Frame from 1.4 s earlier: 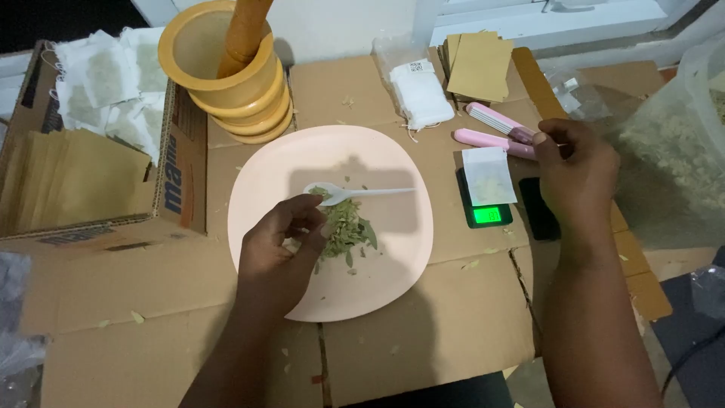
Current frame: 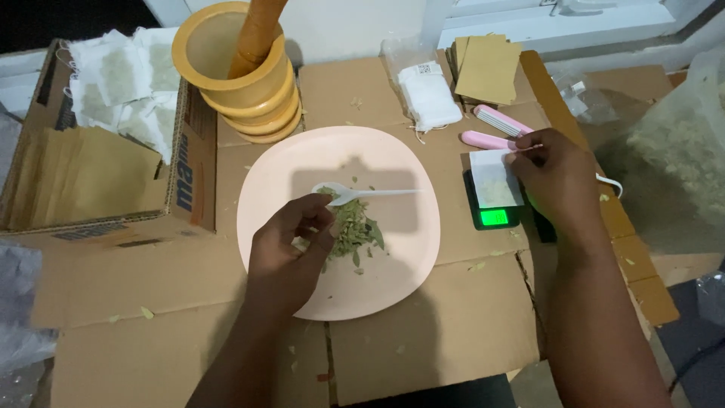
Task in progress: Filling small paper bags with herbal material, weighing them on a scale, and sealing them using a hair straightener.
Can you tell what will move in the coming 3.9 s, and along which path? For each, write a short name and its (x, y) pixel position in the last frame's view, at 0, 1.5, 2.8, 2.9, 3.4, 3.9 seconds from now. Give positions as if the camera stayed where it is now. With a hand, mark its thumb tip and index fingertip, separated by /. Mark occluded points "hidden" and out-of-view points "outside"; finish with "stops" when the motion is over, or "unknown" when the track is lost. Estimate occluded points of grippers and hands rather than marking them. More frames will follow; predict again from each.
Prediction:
white paper tea bag: (495, 179) (304, 200) (308, 209) (308, 210) (312, 204) (323, 197)
white plastic spoon: (361, 194) (357, 195) (366, 173) (364, 177) (364, 189) (363, 192)
left hand: (333, 226)/(332, 202) (284, 204)/(278, 190) (283, 209)/(287, 201) (284, 209)/(288, 201) (294, 210)/(272, 173) (296, 214)/(284, 179)
right hand: (514, 158)/(516, 147) (376, 203)/(370, 189) (394, 176)/(382, 164) (393, 176)/(382, 166) (385, 191)/(375, 178) (382, 193)/(369, 181)

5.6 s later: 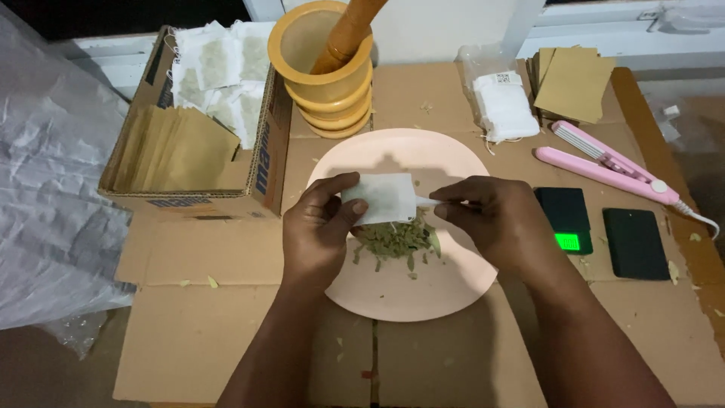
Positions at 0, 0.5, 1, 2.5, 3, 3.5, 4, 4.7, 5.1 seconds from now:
white paper tea bag: (382, 198) (383, 203) (370, 189) (403, 207) (406, 209) (403, 212) (412, 222) (416, 223) (414, 217)
white plastic spoon: (424, 202) (424, 209) (436, 190) hidden hidden hidden hidden hidden hidden
left hand: (360, 204)/(355, 181) (360, 204)/(356, 184) (349, 195)/(344, 174) (381, 206)/(391, 187) (379, 204)/(393, 195) (386, 207)/(392, 199) (398, 215)/(401, 203) (413, 228)/(406, 212) (411, 224)/(397, 196)
right hand: (442, 208)/(436, 194) (440, 214)/(430, 199) (454, 202)/(448, 184) (419, 196)/(415, 190) (422, 197)/(410, 189) (423, 197)/(417, 191) (427, 206)/(423, 188) (436, 199)/(433, 181) (426, 204)/(432, 177)

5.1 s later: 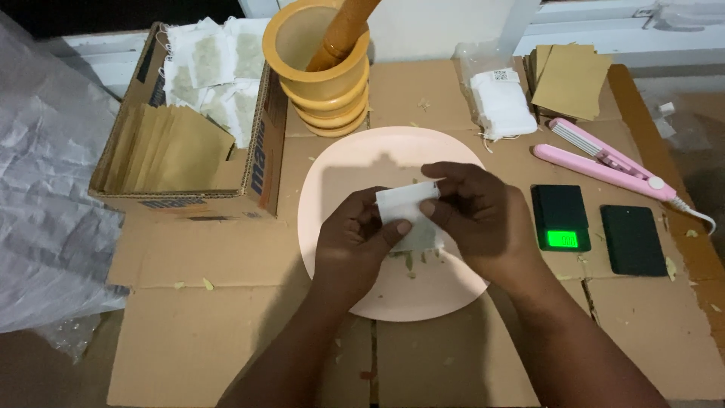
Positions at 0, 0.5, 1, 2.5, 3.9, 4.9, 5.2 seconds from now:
white paper tea bag: (409, 215) (575, 160) (574, 189) (567, 201) stops
left hand: (406, 222)/(392, 194) (383, 211)/(375, 189) stops
right hand: (422, 202)/(427, 175) (600, 147)/(619, 113) (592, 176)/(598, 148) (652, 159)/(648, 146) (648, 160)/(645, 148) (610, 171)/(603, 169) (608, 176)/(605, 162)

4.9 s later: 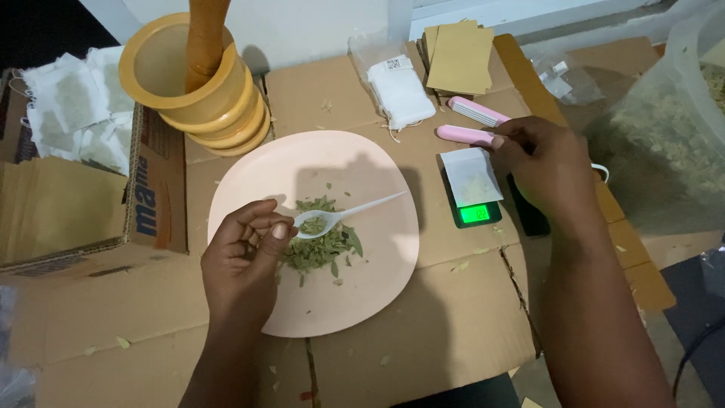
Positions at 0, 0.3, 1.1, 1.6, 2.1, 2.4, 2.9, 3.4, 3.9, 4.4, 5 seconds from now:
white paper tea bag: (471, 177) (471, 177) (470, 177) (472, 171) (391, 165) (274, 218) (263, 215) (274, 225) (291, 235) stops
left hand: (283, 226)/(277, 207) (280, 228)/(273, 205) (281, 228)/(274, 206) (279, 228)/(271, 205) (287, 223)/(278, 198) (284, 232)/(260, 201) (237, 221)/(237, 220) (244, 226)/(256, 229) (263, 232)/(277, 226) (269, 240)/(280, 245) (268, 241)/(274, 253)
right hand: (499, 141)/(496, 139) (498, 147)/(495, 133) (491, 150)/(487, 135) (493, 148)/(485, 127) (418, 149)/(420, 119) (294, 204)/(291, 179) (345, 215)/(336, 195) (361, 206)/(349, 197) (360, 191)/(348, 189) (365, 189)/(343, 190) (373, 193)/(351, 190)

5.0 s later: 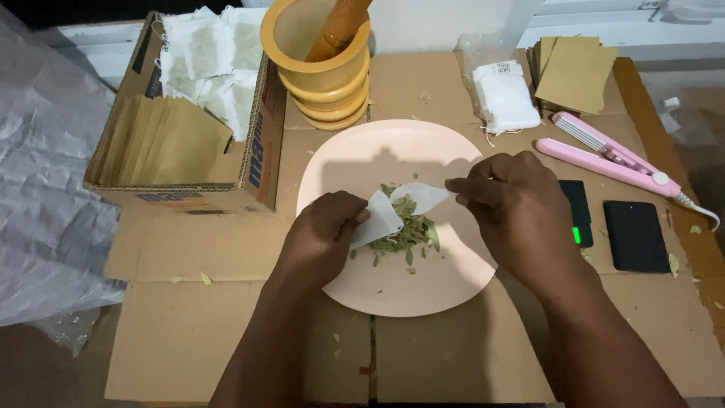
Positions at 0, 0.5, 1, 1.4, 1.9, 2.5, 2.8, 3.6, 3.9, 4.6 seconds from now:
white paper tea bag: (378, 219) (378, 219) (377, 220) (378, 219) (375, 217) (377, 217) (374, 212) (390, 220) (394, 223) (387, 219)
white plastic spoon: (439, 194) (439, 194) (439, 195) (439, 196) (437, 204) (439, 200) (453, 188) hidden hidden (422, 206)
left hand: (357, 216)/(359, 229) (357, 215)/(363, 223) (358, 212)/(365, 224) (359, 214)/(357, 234) (357, 204)/(368, 209) (358, 203)/(369, 207) (353, 201)/(365, 202) (372, 205)/(382, 206) (375, 208)/(386, 217) (366, 203)/(380, 206)
right hand: (469, 191)/(450, 184) (467, 198)/(450, 185) (467, 199)/(449, 186) (466, 200)/(448, 187) (449, 206)/(436, 193) (450, 204)/(437, 188) (473, 188)/(461, 175) (423, 222)/(405, 212) (416, 224)/(404, 221) (435, 209)/(426, 200)

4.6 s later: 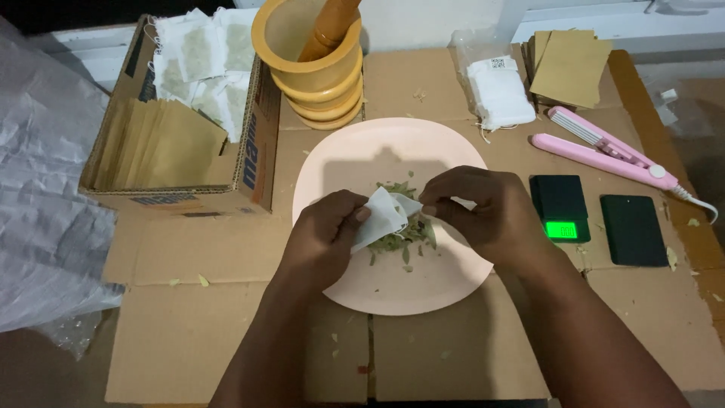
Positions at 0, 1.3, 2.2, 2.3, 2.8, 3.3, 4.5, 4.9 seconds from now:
white paper tea bag: (381, 219) (389, 225) (390, 226) (390, 226) (388, 227) (388, 229) (386, 220) (375, 205)
left hand: (359, 203)/(373, 206) (372, 211)/(382, 213) (372, 212)/(383, 216) (372, 214)/(382, 217) (375, 213)/(383, 215) (377, 215)/(386, 214) (366, 208)/(377, 205) (352, 198)/(360, 190)
right hand: (428, 208)/(419, 200) (422, 219)/(404, 217) (422, 214)/(411, 214) (422, 214)/(409, 216) (423, 223)/(405, 227) (417, 229)/(403, 225) (434, 204)/(426, 206) (430, 207)/(414, 197)

